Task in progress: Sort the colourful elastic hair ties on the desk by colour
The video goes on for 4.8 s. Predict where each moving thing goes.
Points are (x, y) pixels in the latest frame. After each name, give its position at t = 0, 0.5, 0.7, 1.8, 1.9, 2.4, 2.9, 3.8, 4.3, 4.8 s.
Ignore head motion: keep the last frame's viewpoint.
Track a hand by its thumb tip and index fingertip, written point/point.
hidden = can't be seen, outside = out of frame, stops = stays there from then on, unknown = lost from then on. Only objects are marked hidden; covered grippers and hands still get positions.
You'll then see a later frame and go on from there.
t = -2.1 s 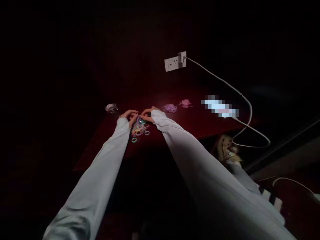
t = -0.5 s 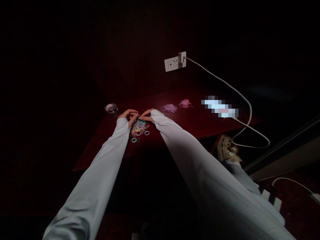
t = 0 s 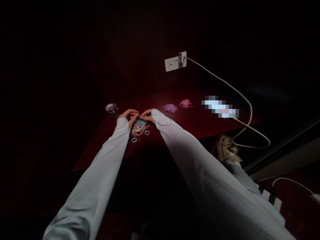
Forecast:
small blue hair tie: (140, 117) (143, 113) (150, 110) hidden hidden hidden hidden hidden hidden hidden
left hand: (138, 113)/(138, 113) (139, 114)/(139, 113) (138, 115)/(139, 114) (138, 117)/(140, 117) (138, 117)/(140, 117) (138, 117)/(139, 117) (134, 113)/(130, 119) (137, 118)/(134, 120) (136, 114)/(133, 118) (137, 113)/(135, 117)
right hand: (137, 118)/(139, 118) (143, 112)/(142, 113) (152, 109)/(151, 111) (154, 110)/(154, 112) (154, 110)/(154, 112) (152, 107)/(150, 109) (151, 105)/(150, 110) (149, 106)/(148, 111) (147, 107)/(146, 112) unknown

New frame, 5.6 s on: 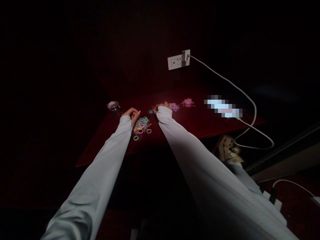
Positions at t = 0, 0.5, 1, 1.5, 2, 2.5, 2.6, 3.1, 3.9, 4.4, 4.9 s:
small blue hair tie: hidden hidden (140, 117) (139, 118) (141, 117) (150, 110) (150, 111) (151, 112) hidden hidden hidden
right hand: (154, 109)/(154, 112) (145, 110)/(145, 112) (140, 116)/(141, 116) (137, 118)/(139, 116) (139, 116)/(140, 117) (150, 108)/(151, 111) (150, 109)/(151, 112) (150, 110)/(152, 112) (152, 104)/(151, 113) (140, 111)/(142, 113) (139, 114)/(140, 117)

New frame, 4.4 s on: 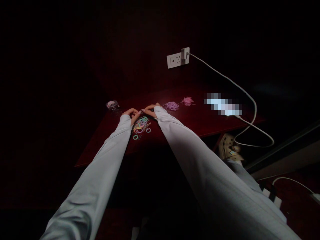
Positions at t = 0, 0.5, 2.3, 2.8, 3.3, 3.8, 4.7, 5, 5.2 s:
small blue hair tie: hidden hidden hidden hidden (144, 118) (144, 115) (153, 110) hidden hidden
left hand: (142, 111)/(137, 116) (142, 111)/(138, 116) (138, 114)/(138, 116) (137, 116)/(139, 117) (136, 116)/(138, 117) (137, 116)/(139, 117) (141, 119)/(142, 117) stops

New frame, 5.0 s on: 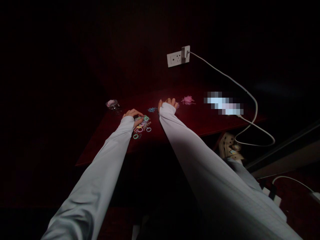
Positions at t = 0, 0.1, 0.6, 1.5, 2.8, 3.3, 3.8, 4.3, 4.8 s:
small blue hair tie: hidden hidden hidden hidden (143, 114) (145, 111) (153, 109) hidden hidden
left hand: (142, 118)/(143, 117) (142, 118)/(143, 117) (141, 117)/(142, 117) (140, 118)/(142, 116) (140, 113)/(140, 114) (138, 111)/(138, 113) (138, 113)/(139, 114) (133, 111)/(134, 112) (134, 114)/(136, 116)
right hand: (160, 101)/(160, 105) (158, 101)/(158, 105) (154, 101)/(154, 108) (144, 103)/(149, 113) (141, 114)/(143, 115) (146, 111)/(146, 112) (153, 107)/(154, 110) (145, 109)/(145, 111) (144, 119)/(141, 117)

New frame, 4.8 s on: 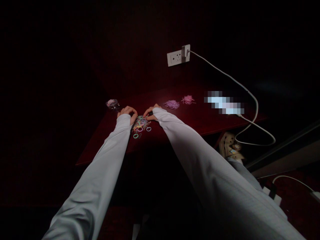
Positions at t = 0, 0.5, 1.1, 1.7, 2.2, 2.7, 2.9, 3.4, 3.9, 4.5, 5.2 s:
small blue hair tie: hidden hidden (142, 116) (143, 116) (143, 115) (154, 107) (153, 109) hidden hidden hidden hidden
left hand: (134, 114)/(137, 116) (135, 114)/(137, 116) (139, 113)/(139, 116) (140, 113)/(140, 116) (137, 111)/(138, 114) (138, 113)/(138, 114) (138, 114)/(139, 115) (138, 113)/(139, 115) (143, 117)/(143, 118) (141, 121)/(142, 119) (143, 126)/(144, 123)
right hand: (144, 119)/(141, 117) (143, 120)/(141, 119) (143, 116)/(142, 115) (143, 116)/(142, 114) (143, 116)/(142, 115) (153, 105)/(154, 107) (153, 107)/(154, 109) (155, 104)/(154, 106) (152, 104)/(151, 107) (151, 107)/(149, 109) (151, 107)/(149, 109)

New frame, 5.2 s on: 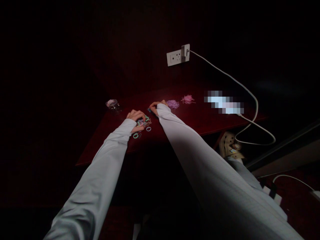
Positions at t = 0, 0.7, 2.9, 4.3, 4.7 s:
left hand: (143, 126)/(144, 123) (142, 123)/(143, 122) (140, 115)/(140, 112) (139, 112)/(139, 113) (139, 112)/(139, 113)
right hand: (151, 107)/(149, 109) (151, 107)/(150, 108) (142, 112)/(142, 113) (147, 105)/(146, 107) (142, 113)/(141, 112)

